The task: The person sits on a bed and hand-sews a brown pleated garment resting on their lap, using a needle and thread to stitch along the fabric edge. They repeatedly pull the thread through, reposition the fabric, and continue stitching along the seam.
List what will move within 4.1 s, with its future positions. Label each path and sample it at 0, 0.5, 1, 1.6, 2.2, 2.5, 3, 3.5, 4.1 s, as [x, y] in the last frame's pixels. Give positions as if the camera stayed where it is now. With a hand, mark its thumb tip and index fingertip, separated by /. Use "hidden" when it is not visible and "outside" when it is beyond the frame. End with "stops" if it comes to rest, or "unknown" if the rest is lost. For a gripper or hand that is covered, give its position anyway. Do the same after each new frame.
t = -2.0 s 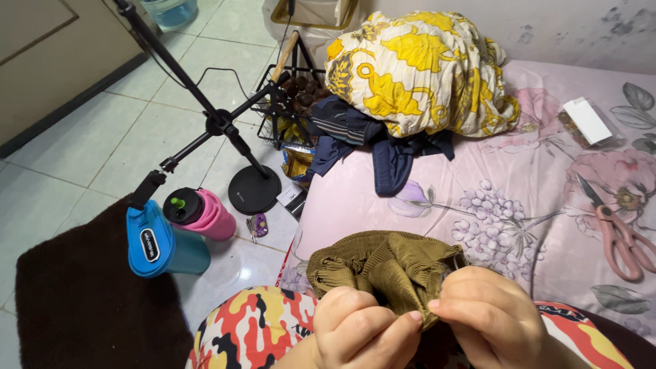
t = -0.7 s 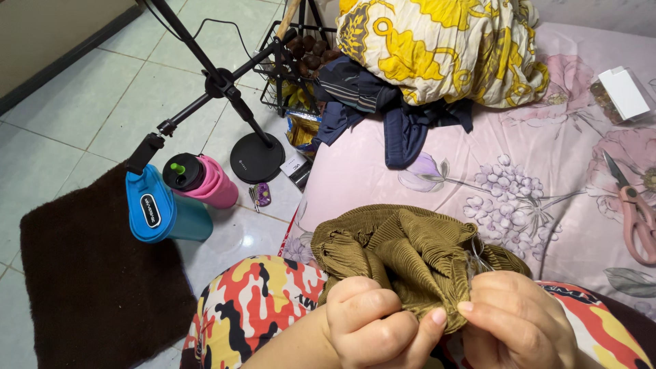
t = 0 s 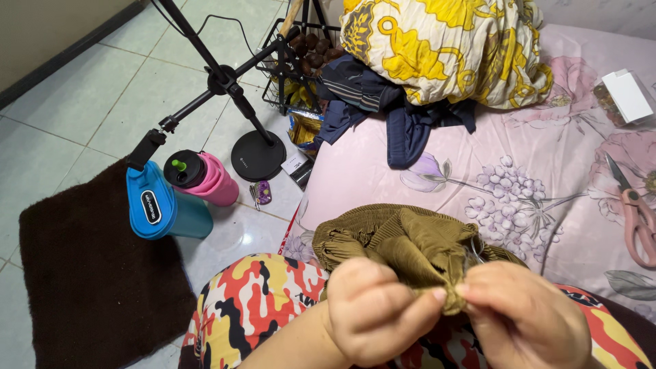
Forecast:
brown pleated garment: [405, 246] [412, 247] [415, 236] [421, 253] [440, 269] [442, 265] [420, 269] [422, 272] [432, 269]
sewing needle with thread: [472, 256] [439, 265] [439, 268] [442, 264] [458, 245] [417, 246] [427, 249] [437, 265] [481, 227]
left hand: [425, 301]/[438, 294] [412, 264]/[407, 251] [433, 270]/[430, 254] [439, 275]/[439, 265] [392, 274]/[383, 278] [399, 251]/[391, 259] [413, 242]/[412, 247] [411, 264]/[405, 268] [431, 251]/[427, 256]
right hand: [463, 296]/[470, 282] [454, 277]/[456, 264] [451, 271]/[455, 264] [455, 258]/[449, 260] outside [570, 200]/[568, 207] [443, 242]/[441, 249] [483, 267]/[480, 273] [556, 199]/[543, 206]

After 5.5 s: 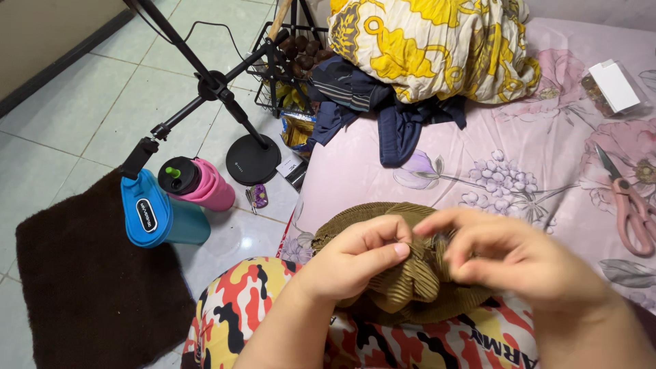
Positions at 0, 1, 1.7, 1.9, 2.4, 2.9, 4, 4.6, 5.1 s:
brown pleated garment: [410, 269] [419, 266] [415, 270] [415, 269] [415, 270] [417, 271] [422, 257] [417, 253] [421, 264]
sewing needle with thread: hidden [460, 223] [424, 242] [427, 254] [436, 249] [445, 245] [428, 235] [433, 229] [438, 224]
left hand: [404, 250]/[402, 255] [413, 260]/[417, 259] [416, 249]/[418, 251] [420, 257]/[420, 261] [416, 258]/[416, 257] [418, 268]/[423, 266] [406, 263]/[405, 258] [410, 261]/[412, 251] [414, 252]/[407, 246]
right hand: [464, 273]/[465, 280] [490, 231]/[476, 226] [441, 251]/[434, 238] [441, 262]/[439, 251] [436, 256]/[416, 246] [466, 261]/[457, 254] [442, 240]/[433, 230] [430, 258]/[434, 253] [453, 210]/[446, 212]

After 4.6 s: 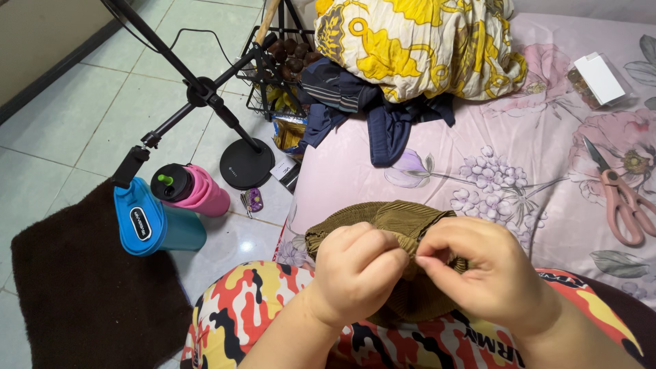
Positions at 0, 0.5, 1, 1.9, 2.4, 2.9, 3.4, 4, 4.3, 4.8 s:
brown pleated garment: [410, 256] [415, 267] [410, 268] [409, 271] [414, 258] [414, 239] [408, 243] [416, 237] [417, 235] [404, 229]
sewing needle with thread: [428, 231] [432, 226] [428, 228] [434, 251] hidden hidden hidden [467, 231] [467, 226] [449, 248]
left hand: [404, 265]/[404, 255] [407, 255]/[401, 250] [396, 245]/[394, 252] [411, 261]/[385, 258] [348, 240]/[341, 236] [283, 210]/[274, 177] [400, 215]/[411, 227] [399, 231]/[398, 213] [409, 240]/[408, 218] [413, 247]/[414, 231]
right hand: [424, 262]/[428, 256] [447, 212]/[440, 213] [455, 238]/[451, 246] [452, 255]/[455, 260] [499, 233]/[498, 232] [541, 202]/[547, 203] [459, 256]/[461, 251] [506, 237]/[480, 216] [496, 225]/[489, 202] [463, 244]/[464, 238]

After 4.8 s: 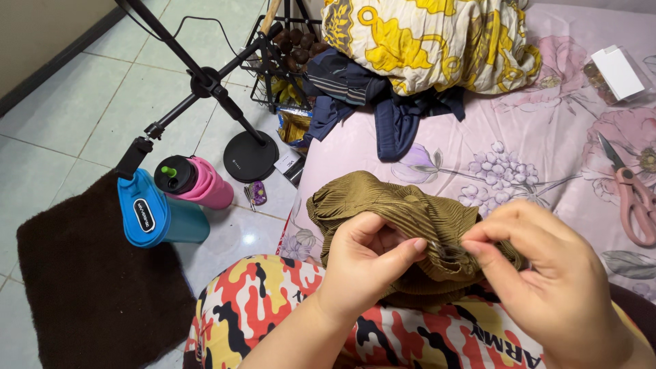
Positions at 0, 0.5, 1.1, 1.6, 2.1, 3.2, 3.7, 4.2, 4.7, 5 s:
brown pleated garment: [410, 225] [399, 222] [399, 219] [400, 218] [399, 218] [397, 219] [410, 222] [400, 222] [404, 228] [405, 233]
sewing needle with thread: [457, 246] [443, 246] [440, 247] [440, 247] [437, 245] hidden hidden hidden hidden hidden
left hand: [419, 245]/[421, 227] [422, 247]/[413, 244] [426, 248]/[410, 246] [425, 250]/[411, 250] [428, 252]/[414, 256] [404, 262]/[404, 265] [407, 257]/[409, 247] [415, 261]/[404, 257] [407, 236]/[403, 243] [409, 246]/[394, 237]
right hand: [472, 242]/[474, 236] [459, 263]/[461, 254] [451, 254]/[453, 251] [451, 253]/[452, 251] [452, 254]/[452, 246] [431, 263]/[431, 256] [428, 261]/[430, 255] [424, 270]/[429, 268] [420, 266]/[422, 250] [441, 254]/[435, 248]

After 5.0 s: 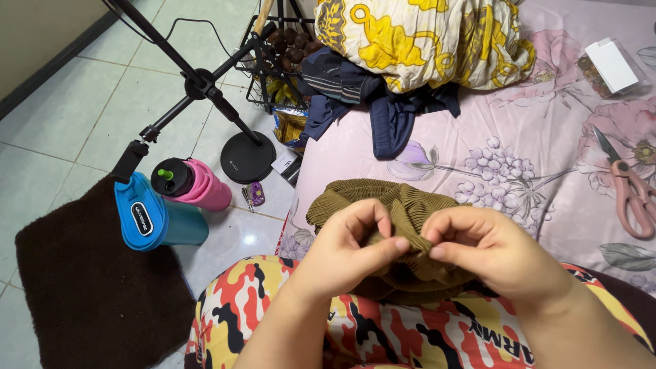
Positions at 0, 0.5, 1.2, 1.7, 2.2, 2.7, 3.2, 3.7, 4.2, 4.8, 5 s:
brown pleated garment: [402, 231] [400, 230] [403, 229] [403, 230] [405, 227] [403, 225] [401, 220] [399, 220] [399, 217] [396, 217] [402, 227]
left hand: [405, 244]/[391, 235] [406, 257]/[405, 257] [408, 252]/[400, 252] [408, 256]/[401, 255] [415, 275]/[404, 254] [415, 273]/[405, 254] [419, 278]/[405, 257] [421, 281]/[406, 261] [429, 278]/[409, 265] [423, 270]/[405, 260] [416, 256]/[398, 248]
right hand: [437, 252]/[432, 246] [446, 263]/[436, 261] [460, 260]/[451, 262] [446, 263]/[434, 254] [445, 262]/[444, 269] [439, 252]/[439, 258] [455, 253]/[457, 248] [453, 251]/[456, 245] [455, 246]/[454, 243] [441, 258]/[441, 259] [436, 272]/[436, 240]

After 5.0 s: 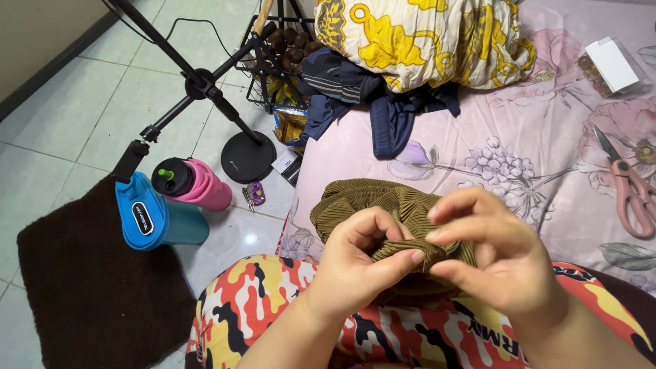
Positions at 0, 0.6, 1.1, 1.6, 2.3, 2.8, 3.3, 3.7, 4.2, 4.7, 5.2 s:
brown pleated garment: [402, 228] [416, 257] [431, 267] [422, 293] [414, 261] [406, 252] [380, 239] [399, 239] [392, 227] [381, 215] [376, 212]
sewing needle with thread: hidden hidden [498, 237] hidden hidden hidden hidden [458, 231] [474, 231] [430, 239] [423, 258]
left hand: [416, 256]/[398, 249] [417, 247]/[402, 237] [411, 226]/[396, 223] [406, 231]/[392, 233] [372, 209]/[359, 213] [376, 208]/[364, 208] [374, 210]/[359, 209] [381, 243]/[368, 230] [385, 252]/[372, 242] [390, 254]/[380, 249] [391, 253]/[381, 250]
right hand: [435, 272]/[436, 241] [437, 255]/[435, 251] [578, 227]/[568, 239] [449, 279]/[449, 279] outside [579, 154]/[580, 155] [408, 264]/[412, 266] [498, 243]/[510, 253] [492, 220]/[485, 215] [460, 253]/[442, 241] [444, 270]/[442, 265]

